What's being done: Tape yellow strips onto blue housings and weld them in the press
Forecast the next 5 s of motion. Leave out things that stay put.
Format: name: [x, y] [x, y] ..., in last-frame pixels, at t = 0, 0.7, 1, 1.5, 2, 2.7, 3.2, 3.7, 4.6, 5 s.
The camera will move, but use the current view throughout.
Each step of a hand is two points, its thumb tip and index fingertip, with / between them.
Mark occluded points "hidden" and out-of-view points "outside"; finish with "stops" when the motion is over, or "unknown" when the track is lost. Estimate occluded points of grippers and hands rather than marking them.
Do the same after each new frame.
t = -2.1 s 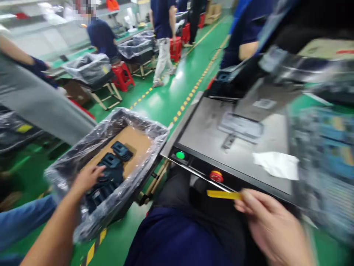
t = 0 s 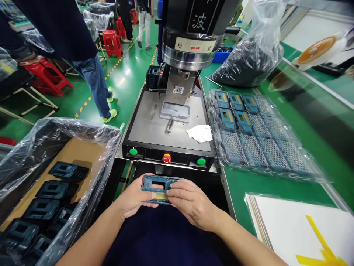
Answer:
blue plastic housing: [161, 190] [176, 140] [183, 111] [176, 108] stops
yellow strip: [160, 196] [170, 143] [180, 113] [172, 110] [171, 110] [172, 109] [172, 109] hidden hidden [174, 110]
left hand: [158, 194]/[155, 178] [149, 144]/[143, 136] [145, 128]/[138, 122] [143, 129]/[138, 123] [143, 129]/[139, 124] [144, 162]/[137, 151] [145, 162]/[138, 152] [142, 133]/[136, 122] [145, 128]/[139, 123] [145, 129]/[140, 123]
right hand: [175, 204]/[165, 200] [187, 153]/[185, 133] [190, 119]/[190, 108] [180, 110]/[178, 105] [176, 112]/[174, 113] [185, 162]/[199, 153] unknown

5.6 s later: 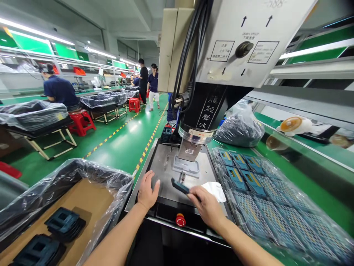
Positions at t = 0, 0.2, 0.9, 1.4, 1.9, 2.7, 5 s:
blue plastic housing: [184, 188] [181, 233] outside outside outside [285, 193] hidden
yellow strip: [182, 190] [180, 202] outside [176, 257] [180, 260] [289, 190] hidden
left hand: [157, 182]/[155, 174] [171, 226]/[170, 206] [167, 256]/[163, 255] [174, 252]/[163, 233] [169, 240]/[166, 239] [170, 183]/[160, 175] [87, 220]/[82, 221]
right hand: [190, 194]/[190, 198] [188, 233]/[194, 245] outside/[178, 265] [192, 259]/[182, 256] [194, 265]/[187, 256] [278, 202]/[291, 198] unknown

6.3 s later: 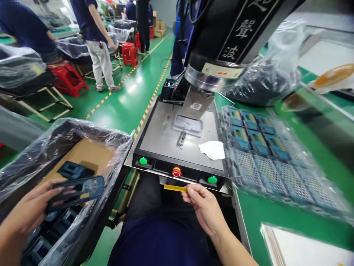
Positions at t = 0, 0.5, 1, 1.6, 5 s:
blue plastic housing: [76, 191] [166, 197] [173, 204] [173, 204] [188, 123]
yellow strip: [175, 188] [171, 212] [167, 212] [168, 213] [185, 125]
left hand: [68, 186]/[67, 180] [158, 184]/[160, 184] [164, 189]/[167, 189] [172, 211]/[167, 189] [148, 144]/[145, 135]
right hand: [188, 188]/[186, 187] [193, 224]/[185, 220] [194, 235]/[181, 228] [186, 228]/[178, 225] [183, 150]/[186, 139]

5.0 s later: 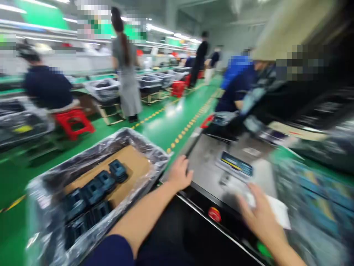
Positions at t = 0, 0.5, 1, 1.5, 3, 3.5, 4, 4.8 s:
blue plastic housing: [237, 164] [237, 164] [237, 164] [237, 164] [243, 163] [242, 197] [226, 245] [221, 253]
yellow strip: [233, 166] [233, 166] [233, 166] hidden hidden [241, 190] [227, 237] [223, 243]
left hand: [196, 173]/[193, 162] [188, 209]/[187, 192] [189, 208]/[188, 191] [202, 170]/[196, 157] [202, 169]/[196, 159] [205, 172]/[201, 164] [229, 228]/[220, 230] [221, 226]/[213, 218]
right hand: [236, 194]/[240, 183] [252, 257]/[284, 259] [248, 255]/[280, 258] [270, 237]/[287, 226] [254, 172]/[246, 166] [252, 208]/[248, 205] [242, 246]/[239, 248] [249, 252]/outside

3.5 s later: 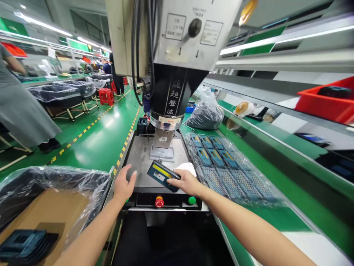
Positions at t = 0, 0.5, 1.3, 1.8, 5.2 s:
blue plastic housing: [164, 176] [164, 222] [164, 231] [176, 214] hidden
yellow strip: [161, 171] [162, 215] [163, 222] [173, 204] hidden
left hand: [136, 173]/[133, 167] [158, 208]/[156, 214] [157, 210]/[154, 207] [164, 198]/[158, 193] unknown
right hand: [167, 181]/[167, 180] [169, 214]/[170, 216] [175, 213]/[175, 230] [192, 237]/[190, 202] unknown

